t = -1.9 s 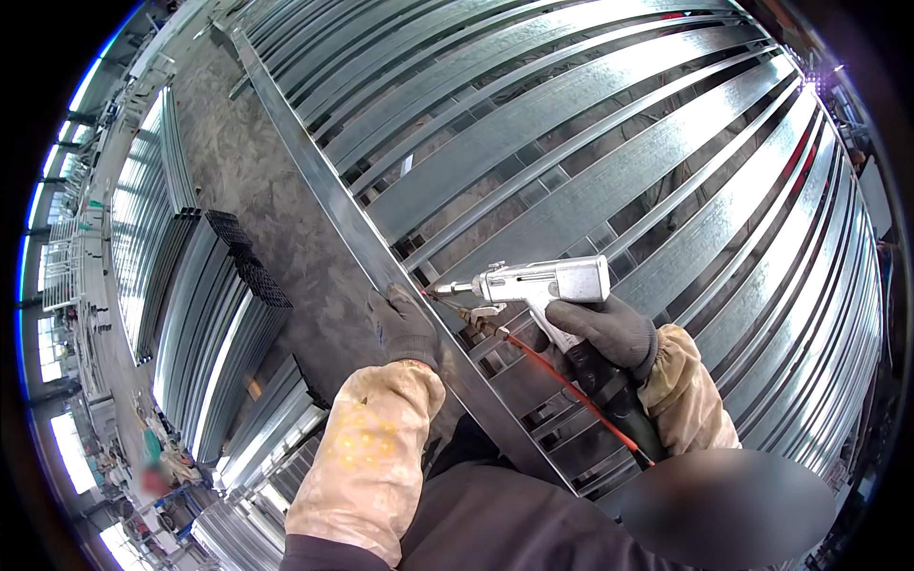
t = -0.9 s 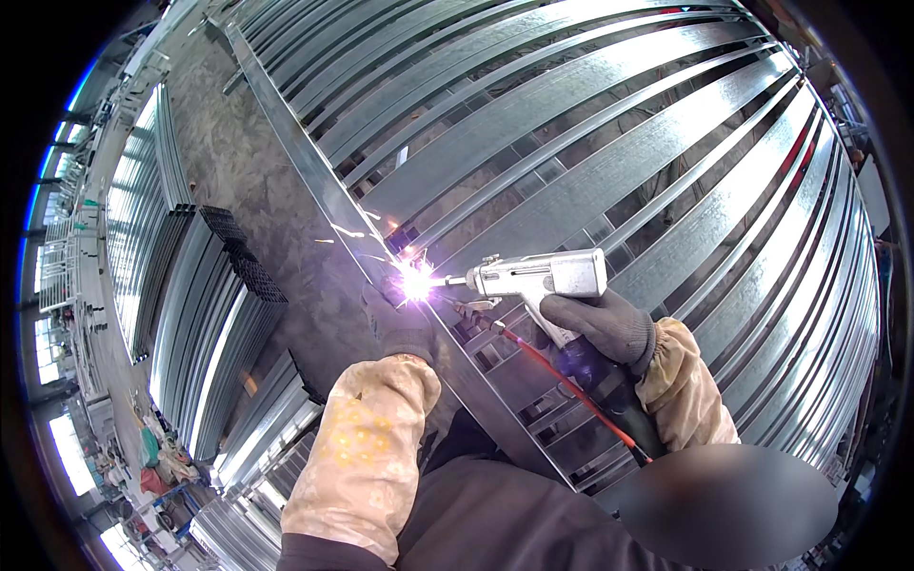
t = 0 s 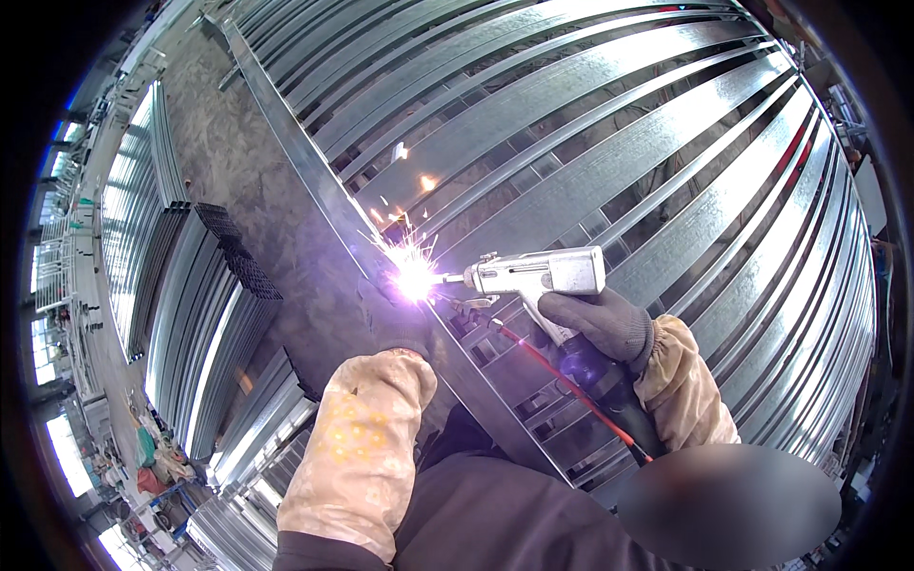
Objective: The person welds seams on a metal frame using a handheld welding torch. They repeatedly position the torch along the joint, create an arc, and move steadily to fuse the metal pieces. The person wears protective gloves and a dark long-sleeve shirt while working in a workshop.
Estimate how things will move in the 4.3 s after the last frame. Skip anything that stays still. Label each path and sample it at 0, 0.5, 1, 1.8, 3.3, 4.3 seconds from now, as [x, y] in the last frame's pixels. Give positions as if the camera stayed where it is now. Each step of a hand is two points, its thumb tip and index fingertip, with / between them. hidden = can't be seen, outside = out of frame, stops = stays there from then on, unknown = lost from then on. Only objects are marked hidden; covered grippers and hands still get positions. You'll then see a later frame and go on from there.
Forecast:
left hand: [387, 270]/[378, 276] [381, 269]/[378, 274] [376, 265]/[379, 273] [375, 261]/[383, 271] [401, 259]/[394, 244] [370, 237]/[389, 234]

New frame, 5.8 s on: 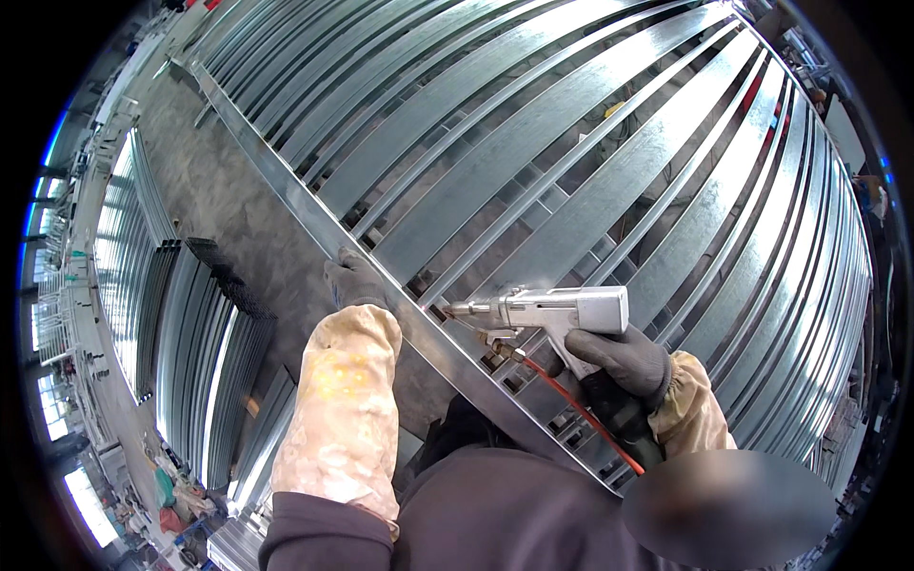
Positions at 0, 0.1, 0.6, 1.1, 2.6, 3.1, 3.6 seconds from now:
silver handheld welding torch: [564, 315] [555, 307] [522, 301] [522, 300] [542, 322] [542, 324] [544, 330]
right hand: [571, 336]/[550, 323] [561, 328]/[541, 317] [529, 320]/[513, 309] [529, 318]/[509, 307] [550, 342]/[533, 325] [550, 342]/[534, 325] [552, 349]/[538, 339]

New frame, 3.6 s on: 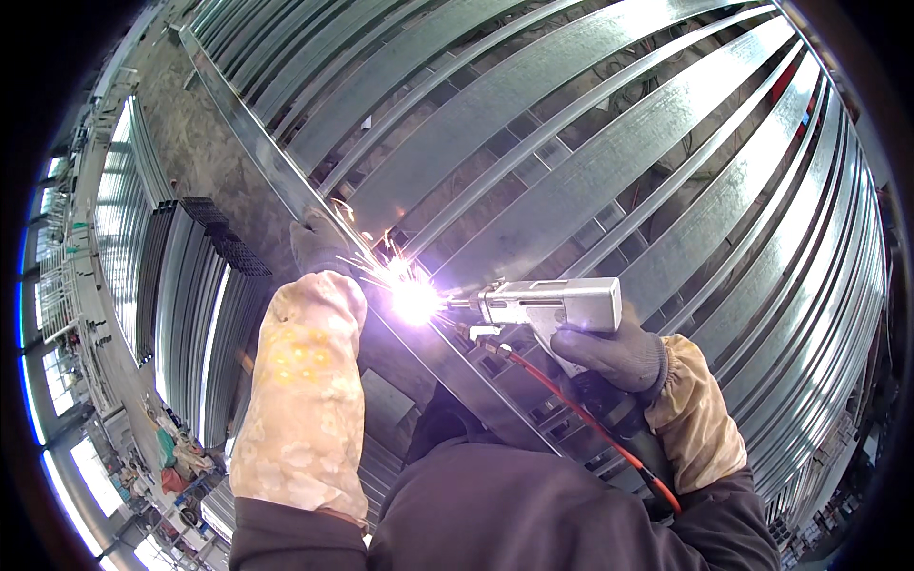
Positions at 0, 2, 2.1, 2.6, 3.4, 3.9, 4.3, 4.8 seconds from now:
silver handheld welding torch: [551, 310] [567, 331] [568, 331] [571, 340] [575, 351] [587, 367] [591, 375] [589, 379]
left hand: [306, 208]/[306, 221] [300, 202]/[299, 216] [300, 203]/[300, 216] [300, 200]/[298, 215] [296, 199]/[294, 213] stops
right hand: [558, 339]/[542, 321] [573, 362]/[559, 357] [573, 361]/[560, 357] [576, 367]/[565, 367] [582, 381]/[563, 367] [593, 398]/[572, 381] [596, 403]/[582, 387] [596, 408]/[584, 405]

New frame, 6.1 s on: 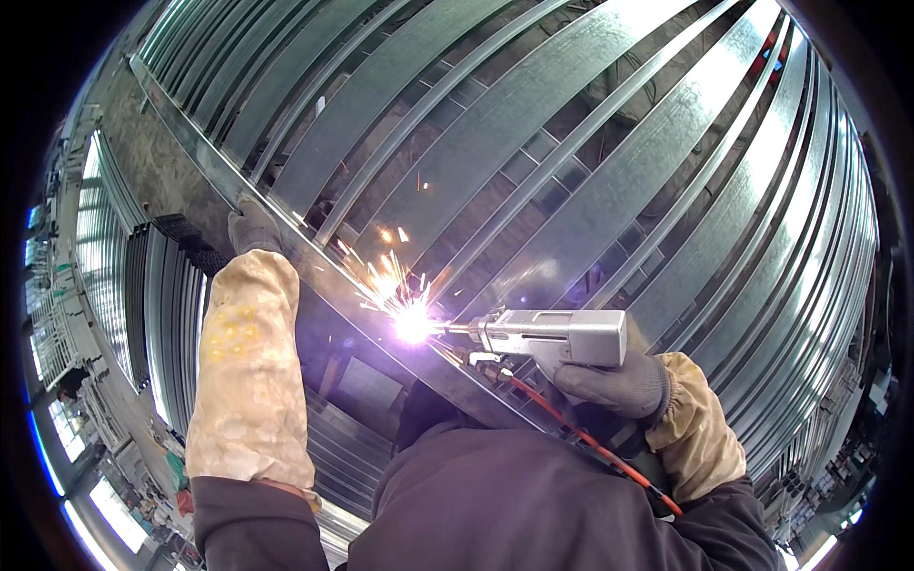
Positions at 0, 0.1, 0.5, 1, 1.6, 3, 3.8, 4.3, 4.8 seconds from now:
silver handheld welding torch: [553, 340] [552, 344] [555, 348] [749, 335] [414, 431] [670, 374] [585, 358] stops
left hand: [240, 194]/[241, 212] [238, 196]/[238, 212] [241, 190]/[243, 211] [264, 185]/[261, 200] [266, 188]/[268, 204] [351, 300]/[350, 296] [350, 305]/[347, 299] [345, 306]/[345, 302] [365, 309]/[377, 302]
right hand: [561, 376]/[553, 378] [561, 378]/[552, 378] [565, 385]/[542, 364] [706, 405]/[727, 372] [692, 424]/[715, 386] [682, 394]/[663, 377] [596, 382]/[570, 360] [588, 388]/[563, 367] [591, 392]/[565, 365]

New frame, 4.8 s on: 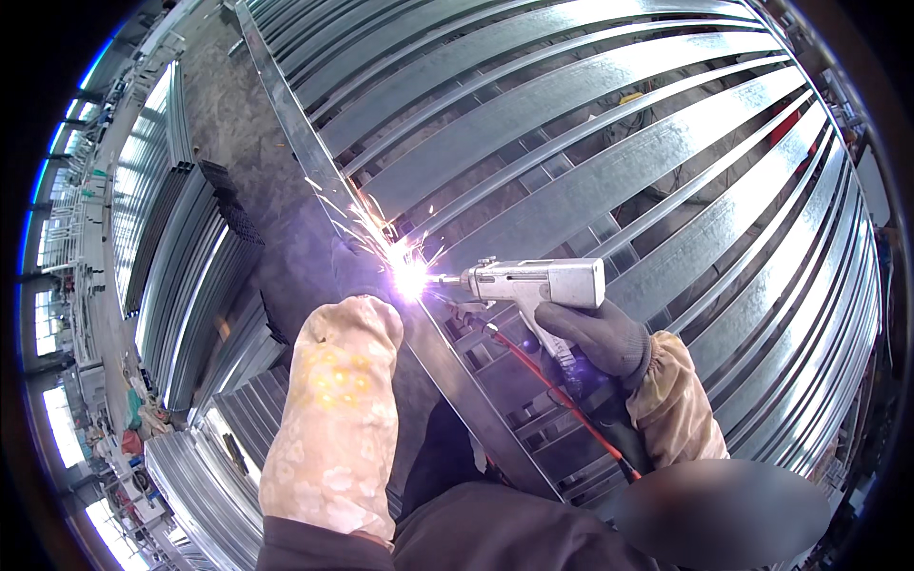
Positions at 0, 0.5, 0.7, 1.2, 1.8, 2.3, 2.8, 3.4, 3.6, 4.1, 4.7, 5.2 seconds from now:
silver handheld welding torch: [538, 288] [547, 291] [546, 293] [551, 299] [556, 307] [558, 315] [563, 320] [569, 329] [569, 332] [575, 339] [585, 352] [593, 362]
left hand: [363, 225]/[376, 231] [369, 226]/[393, 225] [376, 227]/[403, 229] [399, 234]/[428, 242] [411, 240]/[439, 251] [416, 246]/[445, 260] [369, 236]/[392, 243] [355, 227]/[365, 235] [350, 223]/[355, 232] stops
right hand: [543, 314]/[524, 297] [548, 319]/[530, 302] [549, 320]/[531, 306] [554, 326]/[536, 311] [561, 333]/[539, 313] [563, 340]/[544, 323] [567, 348]/[549, 330] [574, 356]/[556, 337] [577, 359]/[555, 344] [578, 367]/[559, 347] unknown

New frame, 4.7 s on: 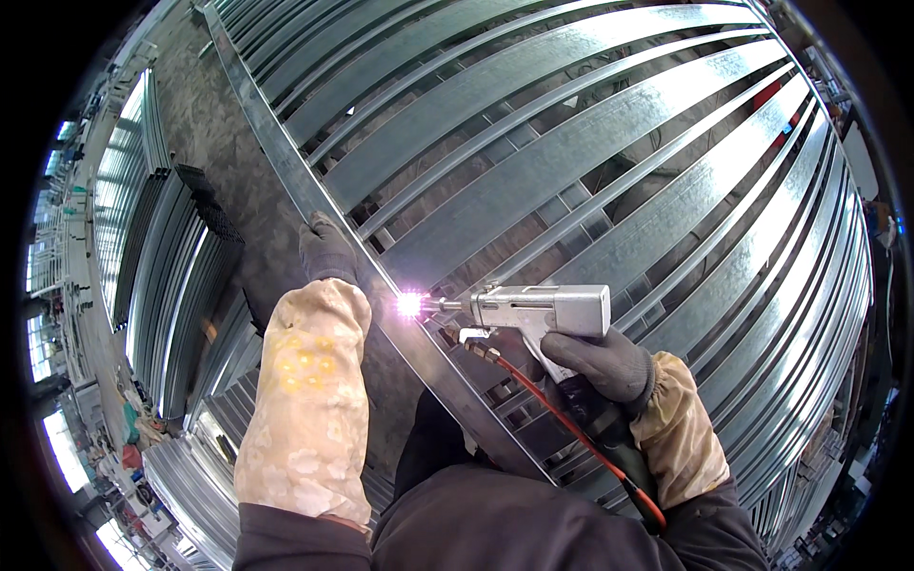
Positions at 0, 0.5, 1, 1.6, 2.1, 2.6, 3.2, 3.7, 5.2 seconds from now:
silver handheld welding torch: [553, 325] [563, 336] [559, 336] [558, 339] [562, 344] [564, 349] [583, 364] [581, 373] [584, 391]

